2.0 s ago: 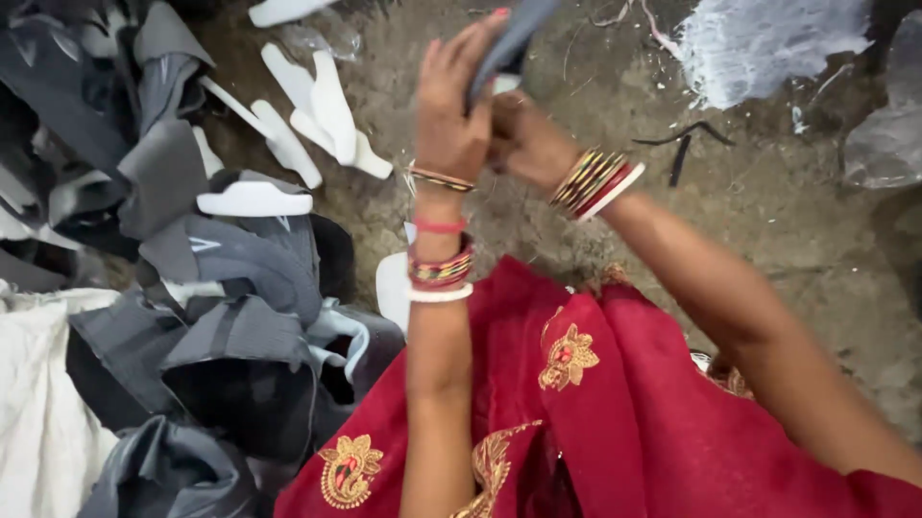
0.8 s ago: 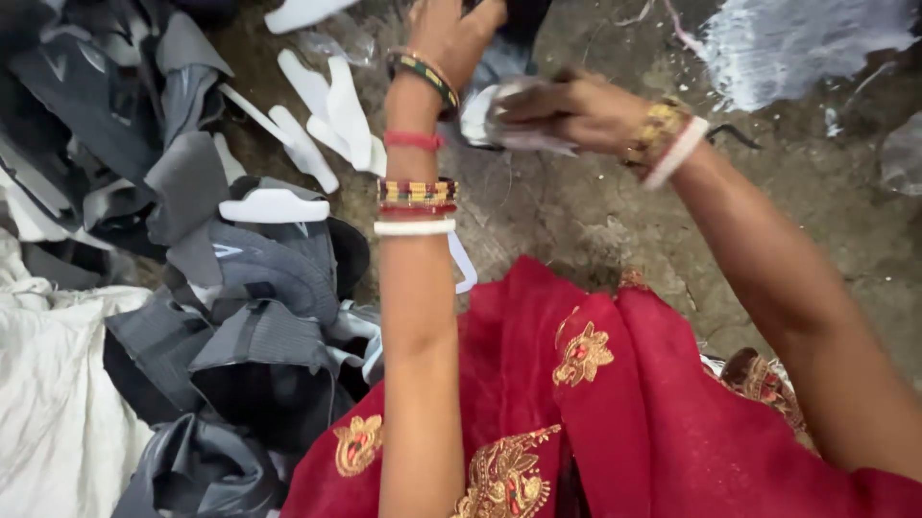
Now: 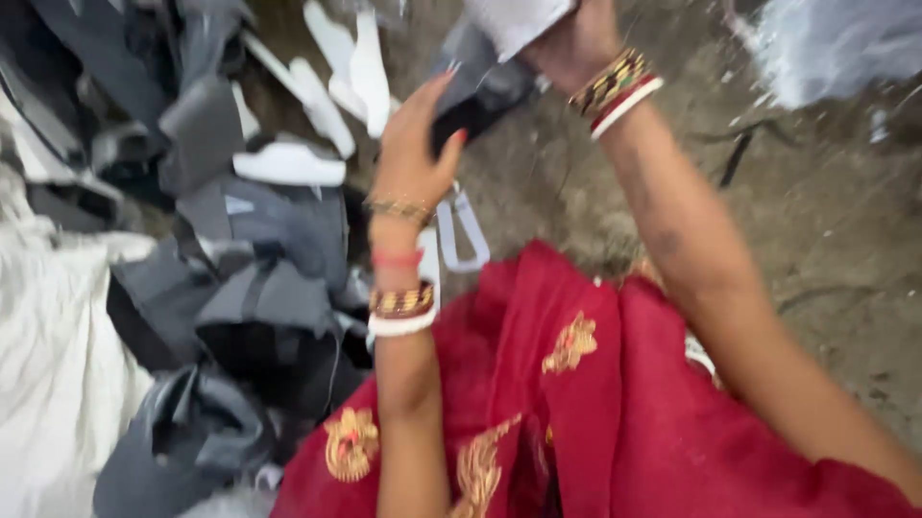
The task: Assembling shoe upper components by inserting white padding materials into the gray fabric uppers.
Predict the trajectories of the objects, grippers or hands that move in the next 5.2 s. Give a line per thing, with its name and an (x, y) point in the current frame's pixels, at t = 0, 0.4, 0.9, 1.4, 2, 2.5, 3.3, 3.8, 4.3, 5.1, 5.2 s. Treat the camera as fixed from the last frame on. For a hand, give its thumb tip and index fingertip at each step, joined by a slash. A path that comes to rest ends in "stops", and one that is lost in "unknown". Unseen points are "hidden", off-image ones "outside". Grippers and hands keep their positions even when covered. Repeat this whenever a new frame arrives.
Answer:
plastic-wrapped pounding block: (521, 20) (486, 38) (533, 49) (616, 39) (753, 22) (649, 29) (529, 37) (700, 15) (706, 47) (795, 48) (793, 53)
gray fabric shoe upper: (483, 83) (438, 93) (448, 94) (478, 87) (493, 65) (507, 101) (510, 112) (484, 76) hidden hidden hidden
left hand: (454, 136)/(440, 84) (520, 148)/(497, 90) (490, 130)/(475, 95) (490, 141)/(475, 100) (456, 89)/(441, 70) (484, 133)/(490, 92) (497, 138)/(486, 95) (449, 114)/(428, 100) unknown
right hand: outside (495, 25)/(482, 12) (545, 93)/(508, 54) (564, 54)/(543, 13) (738, 14)/outside (522, 33)/(514, 22) (552, 88)/(509, 67) outside (726, 76)/(741, 4) (818, 82)/(841, 6) (813, 86)/(836, 11)

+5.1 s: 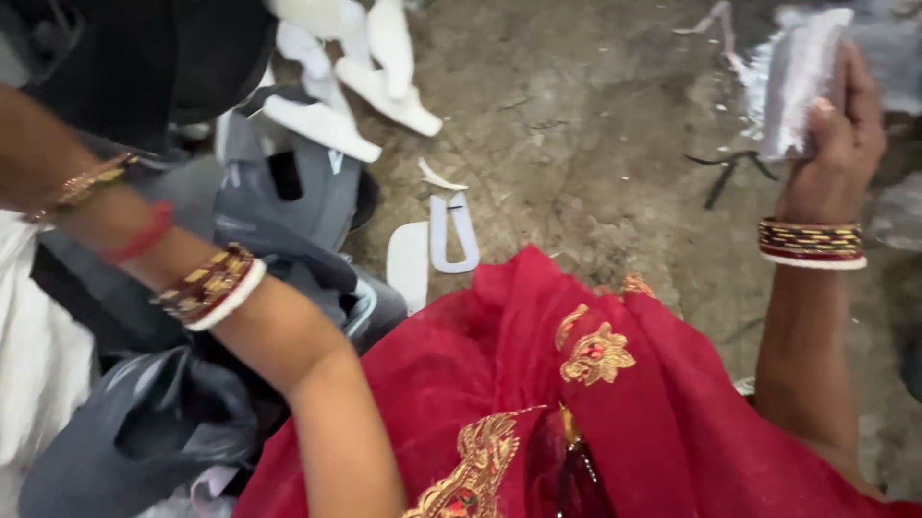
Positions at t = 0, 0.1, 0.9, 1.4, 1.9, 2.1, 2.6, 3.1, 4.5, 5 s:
plastic-wrapped pounding block: (802, 82) (800, 86) (871, 99) (830, 109) (783, 121) (598, 72) (554, 64) hidden hidden hidden
gray fabric shoe upper: (151, 60) (170, 57) (488, 53) (542, 54) (591, 56) (588, 52) (554, 58) (527, 66) (595, 44) (571, 57)
left hand: (93, 7)/outside outside (479, 65)/(456, 12) (585, 20)/(518, 6) (571, 11)/(570, 7) (561, 26)/(556, 16) (527, 77)/(507, 42) (508, 81)/(500, 59) (567, 55)/(559, 9) outside
right hand: (820, 114)/(845, 50) (816, 117)/(840, 53) (893, 112)/outside (832, 99)/(873, 57) (808, 151)/(777, 84) (608, 121)/(583, 85) (544, 127)/(525, 85) (576, 79)/(561, 41) (580, 112)/(564, 63) (574, 59)/(552, 31)

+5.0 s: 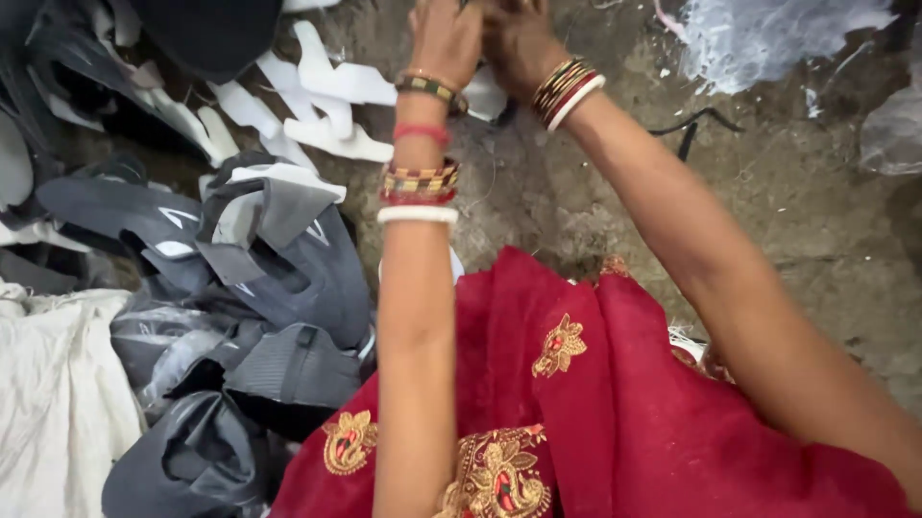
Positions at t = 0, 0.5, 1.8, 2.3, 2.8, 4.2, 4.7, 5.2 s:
gray fabric shoe upper: (487, 65) (486, 68) (440, 103) (461, 105) (463, 101) (477, 101) (480, 105) (469, 85)
left hand: (467, 9)/outside (479, 2)/(474, 3) (492, 159)/(470, 107) (475, 143)/(477, 115) (483, 143)/(471, 112) (448, 136)/(451, 97) (457, 133)/(456, 99) (450, 135)/(426, 96)
right hand: (493, 65)/(465, 44) (478, 51)/(466, 37) unknown

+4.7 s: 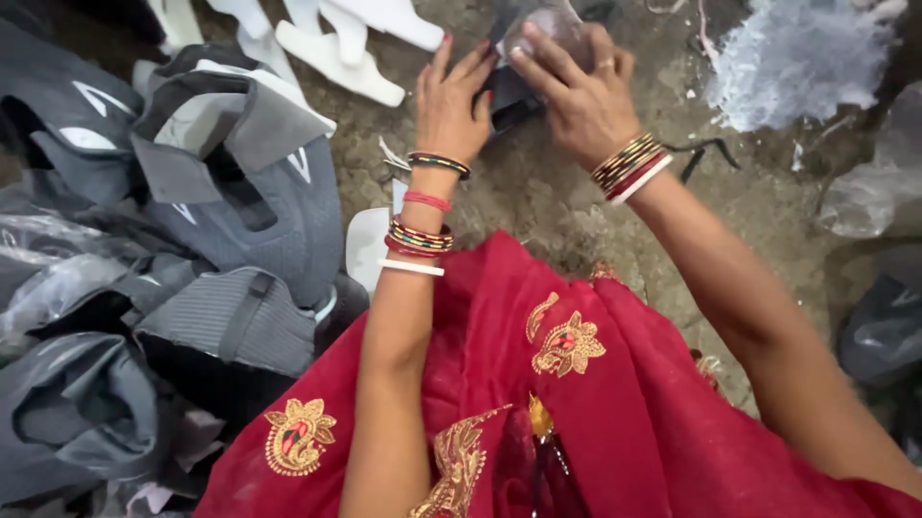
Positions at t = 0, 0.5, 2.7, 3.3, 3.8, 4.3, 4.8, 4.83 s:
plastic-wrapped pounding block: (547, 37) hidden hidden (849, 76) (637, 25) (610, 16) (581, 6) (575, 4)
gray fabric shoe upper: (521, 69) (521, 42) hidden hidden hidden hidden hidden hidden
gray fabric shoe upper: hidden hidden outside (623, 30) (630, 28) (665, 43) (518, 21) (517, 18)
left hand: (488, 95)/(497, 56) (484, 95)/(470, 43) (538, 17)/outside outside (613, 26)/outside (637, 56)/outside (524, 38)/(516, 20) (524, 39)/(514, 20)

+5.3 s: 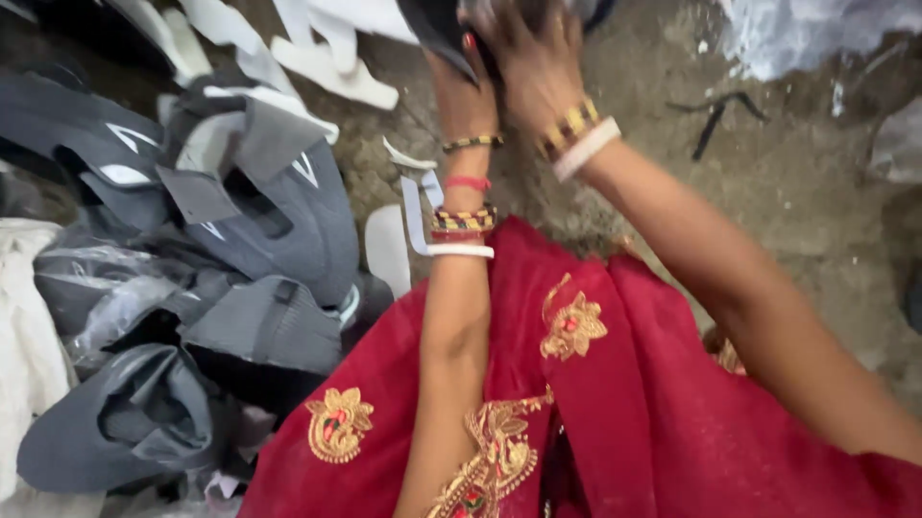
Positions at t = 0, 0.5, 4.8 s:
gray fabric shoe upper: (483, 26) (582, 36) (487, 24)
left hand: (470, 34)/(441, 14) (560, 49)/outside (520, 56)/(515, 15)
right hand: (504, 70)/(488, 27) (572, 59)/outside (604, 13)/outside

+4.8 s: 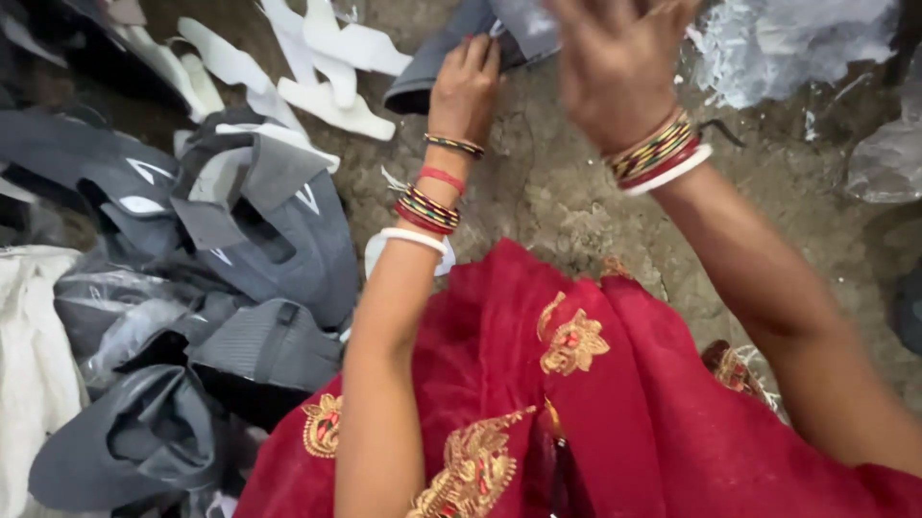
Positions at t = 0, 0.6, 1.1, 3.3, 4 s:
plastic-wrapped pounding block: hidden (770, 21) hidden (704, 65) hidden
gray fabric shoe upper: (468, 55) (481, 37) (469, 76) hidden hidden
left hand: (500, 83)/(494, 46) (479, 37)/(467, 30) (437, 92)/(437, 60) (132, 64)/(72, 37) (81, 70)/(58, 45)
right hand: (570, 41)/outside (753, 35)/outside (481, 16)/outside (717, 93)/(709, 92) (493, 115)/(468, 48)

